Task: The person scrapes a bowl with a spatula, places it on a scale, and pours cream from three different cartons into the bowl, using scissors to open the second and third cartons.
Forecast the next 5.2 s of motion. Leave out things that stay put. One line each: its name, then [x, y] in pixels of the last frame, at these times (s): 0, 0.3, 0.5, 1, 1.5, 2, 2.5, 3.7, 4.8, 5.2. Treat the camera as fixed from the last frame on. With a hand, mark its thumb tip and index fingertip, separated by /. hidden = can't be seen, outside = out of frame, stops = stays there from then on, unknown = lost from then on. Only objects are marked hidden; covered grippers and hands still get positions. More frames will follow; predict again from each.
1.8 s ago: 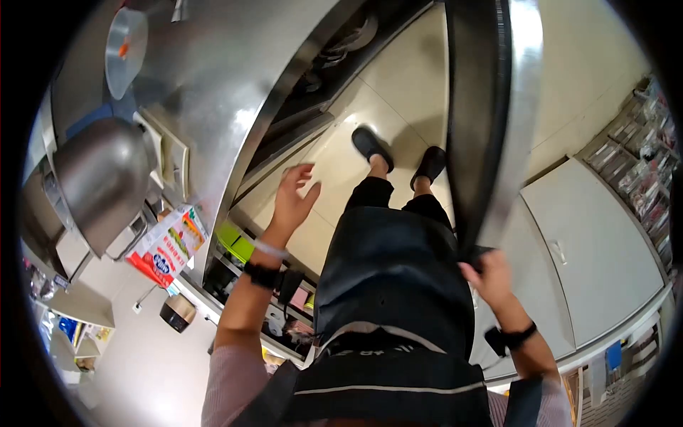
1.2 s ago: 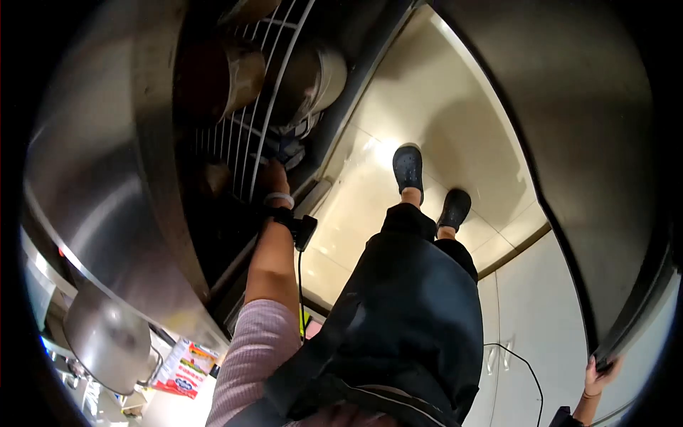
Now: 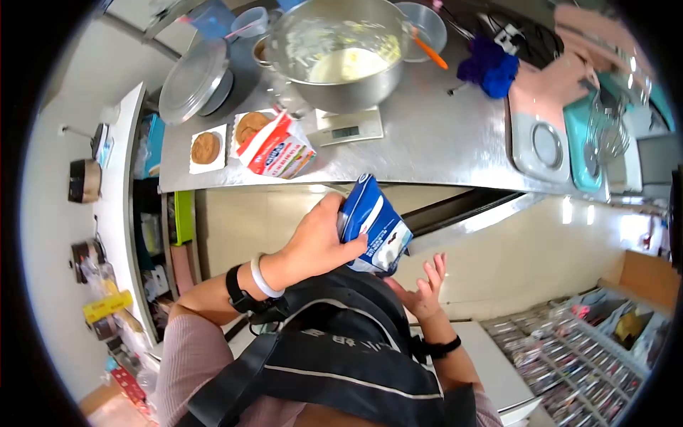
blue and white cream carton: [375, 226] [359, 162] [413, 85] outside outside outside [333, 1] [303, 7] outside outside
red and white cream carton: [277, 149] [277, 149] [277, 149] [282, 148] [380, 150] [450, 102] [411, 34] stops
left hand: [362, 236]/[343, 206] [323, 164]/[298, 135] [271, 117]/[289, 84] [268, 160]/[253, 140] [367, 163]/[358, 129] [434, 112]/[439, 84] [382, 50]/outside [299, 30]/[284, 11] [306, 7]/outside [318, 22]/[299, 2]
right hand: [393, 273]/[425, 265] [365, 232]/[388, 221] [394, 171]/[427, 158] outside outside outside outside [330, 3]/outside [339, 2]/outside [337, 0]/outside

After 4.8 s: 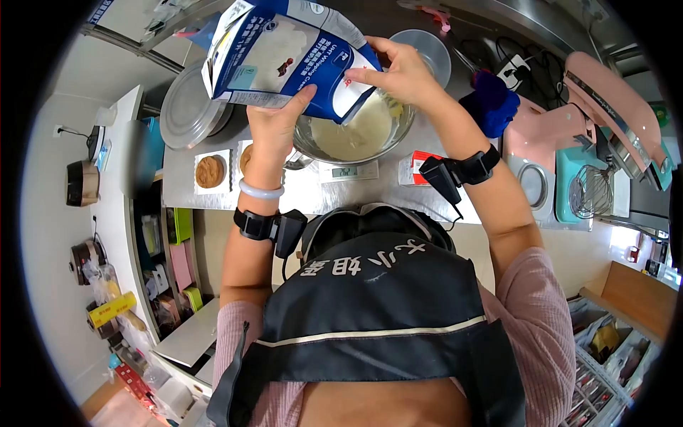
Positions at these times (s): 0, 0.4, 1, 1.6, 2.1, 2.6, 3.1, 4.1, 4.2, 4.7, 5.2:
blue and white cream carton: [293, 62] [295, 63] [287, 87] [294, 103] [294, 112] [301, 118] [302, 113] [303, 99] [303, 95] [312, 73] [322, 53]
left hand: [315, 86]/[292, 59] [326, 94]/[306, 65] [260, 106]/[228, 89] [267, 121]/[232, 109] [271, 136]/[234, 123] [276, 143]/[245, 129] [273, 140]/[238, 134] [277, 129]/[235, 116] [278, 127]/[231, 106] [313, 106]/[303, 89] [346, 94]/[329, 69]
right hand: [349, 75]/[352, 44] [347, 74]/[352, 41] [358, 78]/[351, 47] [379, 86]/[358, 68] [367, 76]/[350, 67] [371, 86]/[353, 71] [363, 75]/[349, 76] [390, 32]/[375, 46] [395, 32]/[380, 41] [395, 35]/[374, 37] [407, 36]/[392, 29]

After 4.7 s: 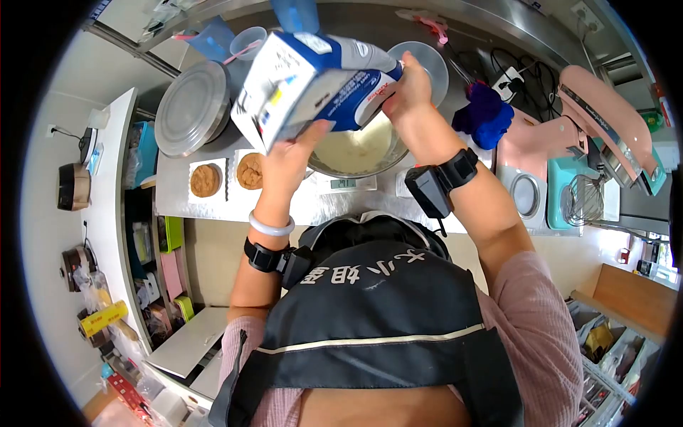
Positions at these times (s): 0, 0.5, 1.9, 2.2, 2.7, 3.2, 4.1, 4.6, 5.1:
blue and white cream carton: [320, 85] [332, 65] [308, 108] [305, 111] [314, 113] [303, 103] [293, 115] [314, 89] [324, 73]
left hand: [323, 119]/[313, 102] [357, 109]/[341, 82] [265, 127]/[246, 110] [261, 122]/[239, 115] [278, 127]/[250, 118] [261, 117]/[234, 113] [246, 134]/[221, 137] [291, 90]/[246, 70] [304, 62]/[279, 41]
right hand: [403, 50]/[381, 50] [414, 51]/[399, 43] [368, 106]/[373, 81] [371, 111]/[372, 84] [405, 96]/[424, 60] [412, 103]/[416, 81] [409, 93]/[424, 66] [333, 78]/[326, 48] [305, 70]/[315, 8]

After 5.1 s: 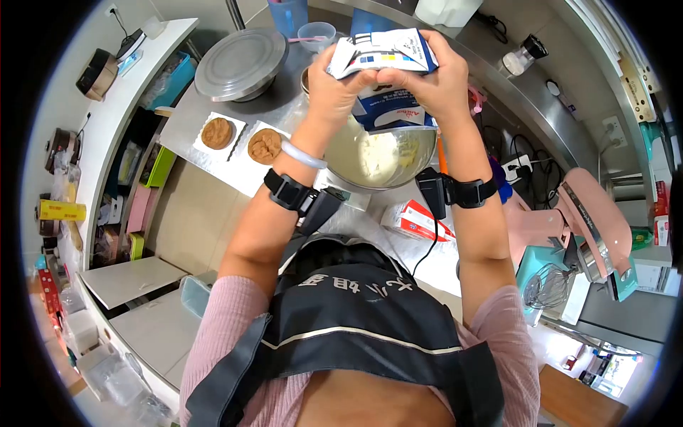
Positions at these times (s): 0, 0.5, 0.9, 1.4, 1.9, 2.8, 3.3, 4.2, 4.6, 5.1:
blue and white cream carton: [386, 83] [381, 84] [377, 68] [370, 60] [393, 46] [394, 44] [398, 47] [376, 79] [377, 75] [360, 88]
left hand: [379, 66]/[365, 42] [367, 51]/[358, 46] [340, 37]/[342, 39] [305, 39]/[327, 52] [343, 46]/[364, 47] [383, 97]/[372, 74] [388, 106]/[366, 71] [322, 57]/[326, 40] [326, 56]/[318, 46] [326, 82]/[308, 54]
right hand: [376, 73]/[405, 33] [377, 62]/[405, 51] [409, 45]/[426, 68] [403, 76]/[413, 73] [415, 90]/[435, 62] [391, 98]/[409, 73] [391, 101]/[411, 75] [454, 83]/[435, 70] [456, 78]/[436, 67] [393, 121]/[397, 110]

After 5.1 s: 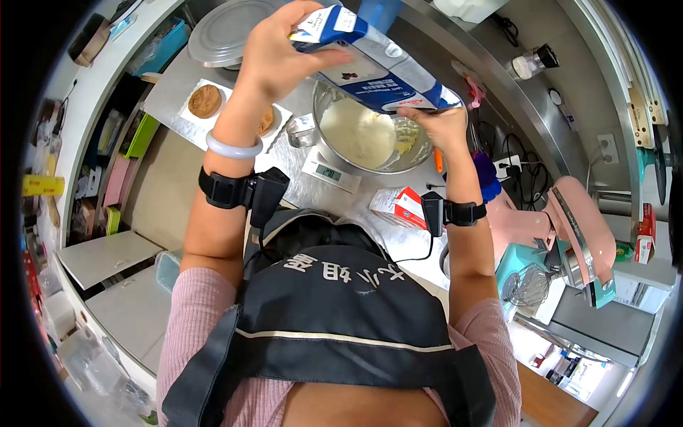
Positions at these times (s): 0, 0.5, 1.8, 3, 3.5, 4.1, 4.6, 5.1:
blue and white cream carton: [376, 66] [386, 66] [292, 80] [141, 288] hidden hidden hidden hidden
red and white cream carton: [400, 207] [400, 207] [400, 207] [400, 207] [400, 207] [422, 216] [417, 212] [417, 212]
left hand: [350, 53]/[335, 19] [361, 59]/[334, 24] [229, 126]/[236, 117] [158, 322]/[161, 317] [188, 234]/[196, 230] [401, 219]/[426, 205] [277, 189]/[292, 172] [223, 147]/[232, 133]
right hand: [404, 105]/[409, 94] [408, 105]/[416, 84] [393, 138]/[402, 114] [173, 275]/[177, 273] [400, 215]/[404, 217] [471, 211]/[454, 210] outside outside

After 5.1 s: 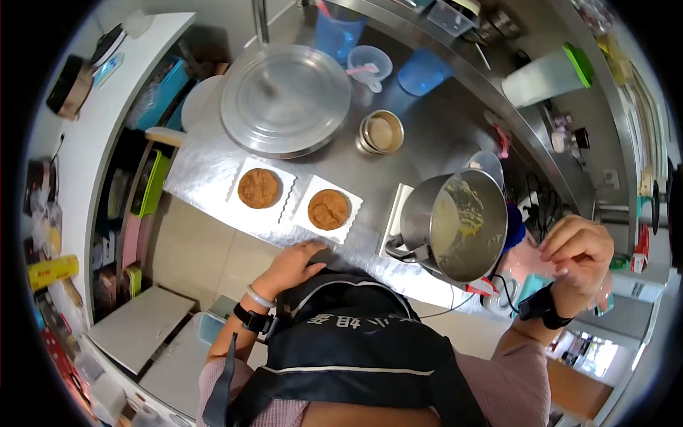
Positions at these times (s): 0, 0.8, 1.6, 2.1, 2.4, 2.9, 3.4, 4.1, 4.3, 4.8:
red and white cream carton: [480, 286] [480, 286] [480, 286] [483, 285] [485, 287] [484, 289] [480, 292] [494, 287] stops
red-handled scissors: hidden [516, 199] [504, 212] [529, 212] [529, 277] [501, 314] [503, 311] [498, 313] [495, 312] [496, 288]
left hand: [323, 265]/[325, 247] [386, 290]/[384, 276] [457, 299]/[466, 288] [479, 295]/[497, 275] [487, 295]/[497, 280] [489, 297]/[496, 290] [484, 296]/[489, 293] [498, 308]/[500, 306] [501, 306]/[502, 305] [504, 281]/[503, 278]
right hand: [555, 265]/[555, 259] [489, 208]/[482, 210] [503, 213]/[507, 208] [522, 217]/[536, 209] [512, 273]/[522, 261] [480, 315]/[496, 300] [482, 311]/[497, 296] [480, 307]/[491, 300] [476, 307]/[487, 299] [489, 286]/[495, 280]

